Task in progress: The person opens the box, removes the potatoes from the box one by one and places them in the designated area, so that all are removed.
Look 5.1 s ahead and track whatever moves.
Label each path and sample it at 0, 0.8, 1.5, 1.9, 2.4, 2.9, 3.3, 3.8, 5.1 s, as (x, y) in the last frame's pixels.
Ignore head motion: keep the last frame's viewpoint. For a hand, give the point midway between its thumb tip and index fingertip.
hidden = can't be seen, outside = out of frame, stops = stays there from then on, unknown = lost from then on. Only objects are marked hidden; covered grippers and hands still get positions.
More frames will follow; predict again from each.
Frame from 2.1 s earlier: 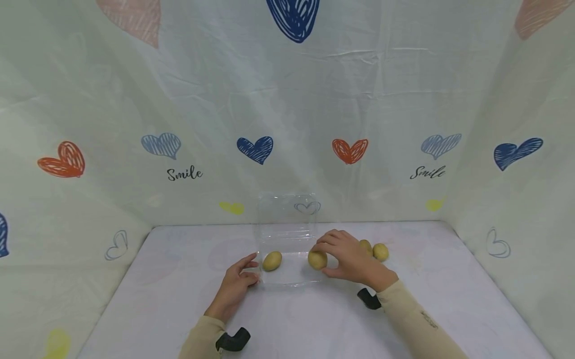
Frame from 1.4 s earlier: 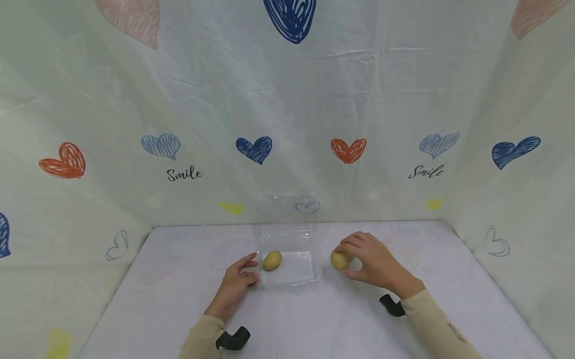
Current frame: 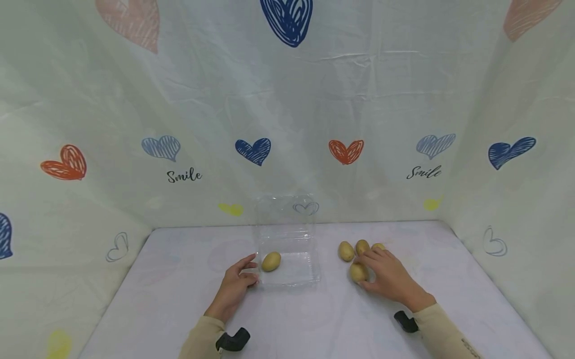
right hand: (357, 275) (354, 272) (354, 270) (354, 270) (349, 264) (326, 259) (304, 260) (281, 263) (265, 266)

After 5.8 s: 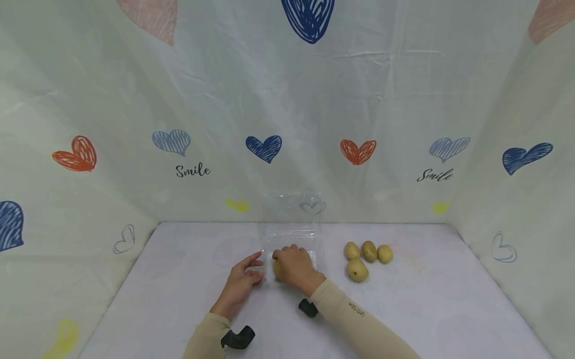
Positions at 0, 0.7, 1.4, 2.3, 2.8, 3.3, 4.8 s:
oval yellow potato: (280, 268) (287, 266) (314, 257) (354, 260) (371, 261) (379, 264) (377, 271)
right hand: (273, 270) (282, 267) (306, 261) (350, 261) (367, 263) (376, 265) (373, 273)

